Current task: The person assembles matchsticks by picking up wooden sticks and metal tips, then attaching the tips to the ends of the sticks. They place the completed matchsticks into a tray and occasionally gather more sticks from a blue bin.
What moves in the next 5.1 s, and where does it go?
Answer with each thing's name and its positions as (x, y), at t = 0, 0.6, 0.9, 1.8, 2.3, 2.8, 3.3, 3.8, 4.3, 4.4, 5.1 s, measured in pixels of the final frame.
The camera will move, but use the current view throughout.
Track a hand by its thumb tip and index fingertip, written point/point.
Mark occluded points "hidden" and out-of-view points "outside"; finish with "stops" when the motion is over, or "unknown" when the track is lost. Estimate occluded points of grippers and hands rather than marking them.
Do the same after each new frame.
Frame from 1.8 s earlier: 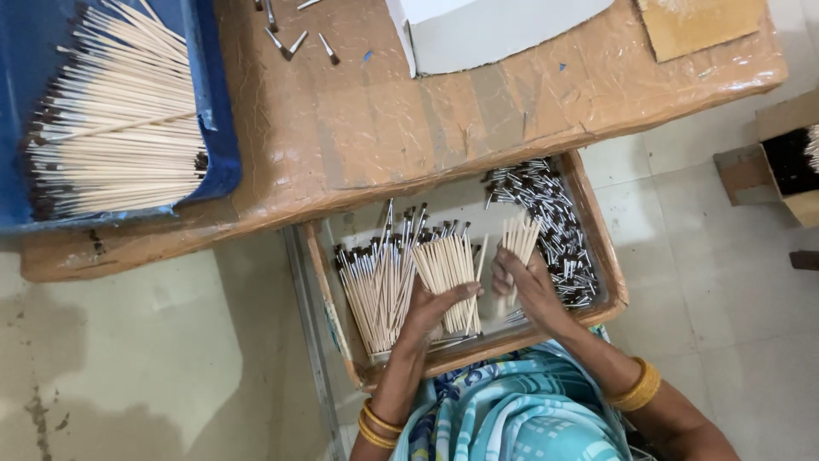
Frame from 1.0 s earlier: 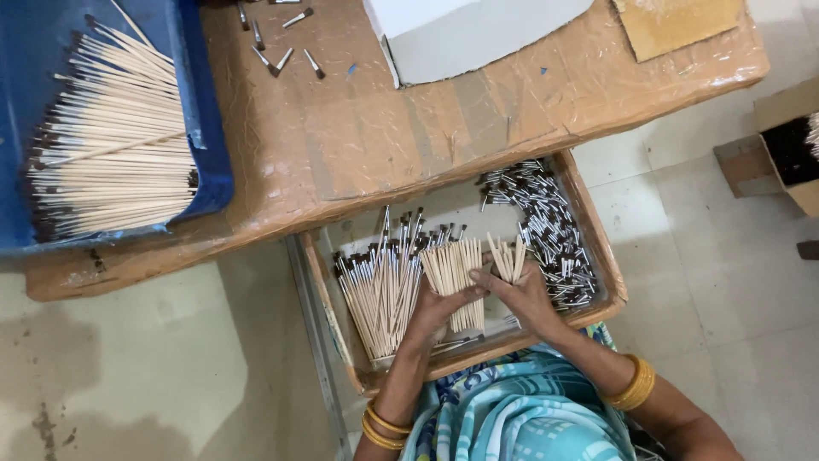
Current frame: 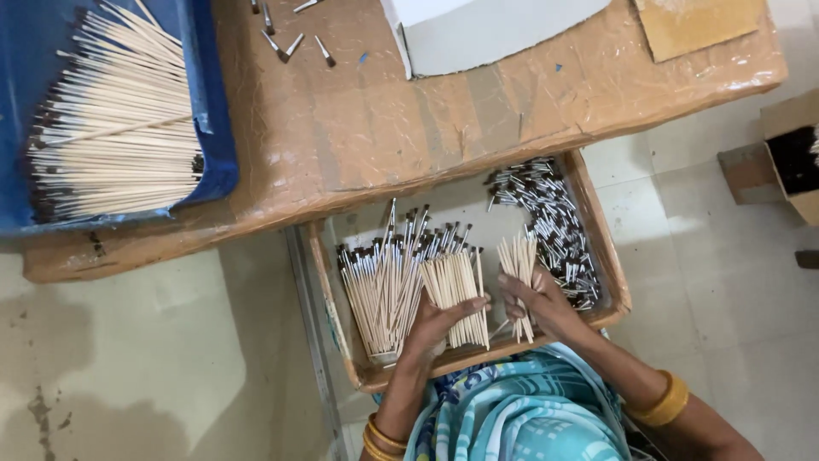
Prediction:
bundle of bare wooden sticks: (457, 293) (450, 295) (454, 296) (458, 297) (454, 295) (452, 298) (452, 296) (452, 301) (450, 308) (450, 307) (443, 305)
bundle of bare wooden sticks: (518, 284) (515, 272) (511, 279) (507, 279) (511, 332) (517, 339) (505, 337) (512, 307) (524, 290) (508, 323) (499, 336)
left hand: (477, 303)/(471, 280) (471, 306)/(463, 280) (479, 307)/(466, 277) (486, 303)/(477, 278) (474, 303)/(468, 285) (470, 304)/(469, 289) (473, 305)/(471, 292) (474, 304)/(470, 288) (468, 311)/(464, 290) (469, 312)/(465, 293) (463, 309)/(453, 288)
right hand: (503, 279)/(505, 284) (494, 270)/(498, 278) (491, 287)/(491, 277) (482, 287)/(485, 289) (493, 331)/(484, 308) (498, 316)/(492, 307) (494, 326)/(474, 316) (495, 301)/(498, 287) (506, 302)/(505, 301) (497, 334)/(488, 313) (502, 334)/(478, 324)

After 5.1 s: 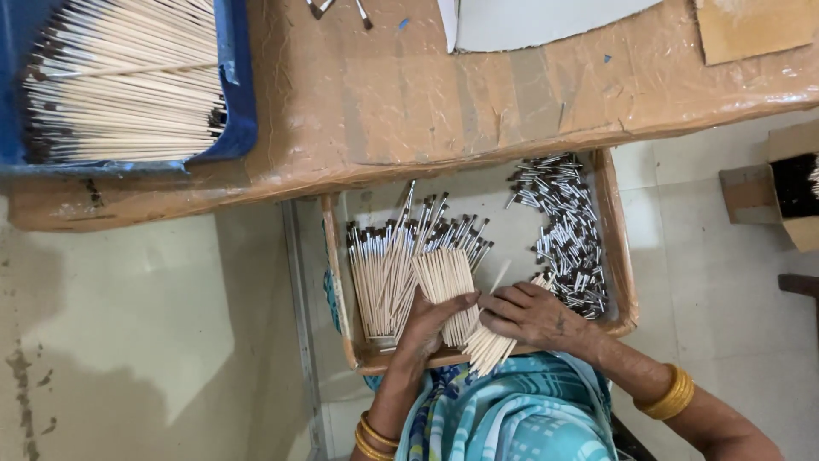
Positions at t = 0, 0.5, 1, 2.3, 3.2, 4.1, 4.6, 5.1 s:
bundle of bare wooden sticks: (504, 329) (518, 280) (504, 339) (509, 327) (512, 289) (505, 335) (502, 332) (511, 289)
left hand: (470, 299)/(461, 276) (483, 303)/(476, 276) (473, 301)/(468, 279) (471, 301)/(469, 280) (482, 308)/(475, 285) (473, 303)/(472, 284) (474, 300)/(468, 283) (481, 307)/(476, 283)
right hand: (507, 328)/(484, 315) (498, 285)/(494, 275) (506, 334)/(480, 322) (510, 326)/(485, 309) (492, 288)/(486, 278) (504, 325)/(481, 312) (504, 327)/(481, 312) (480, 293)/(485, 277)

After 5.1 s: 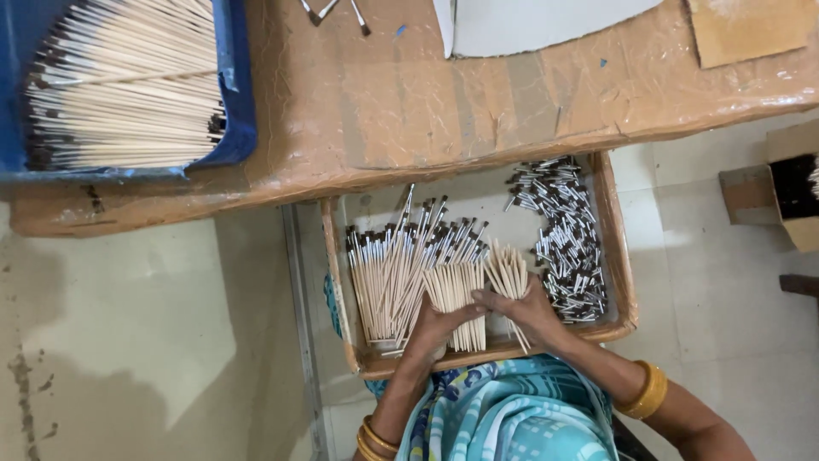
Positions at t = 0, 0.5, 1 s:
bundle of bare wooden sticks: (511, 289) (529, 294) (494, 341)
right hand: (480, 294)/(484, 278) (514, 300)/(507, 298) (500, 332)/(477, 317)

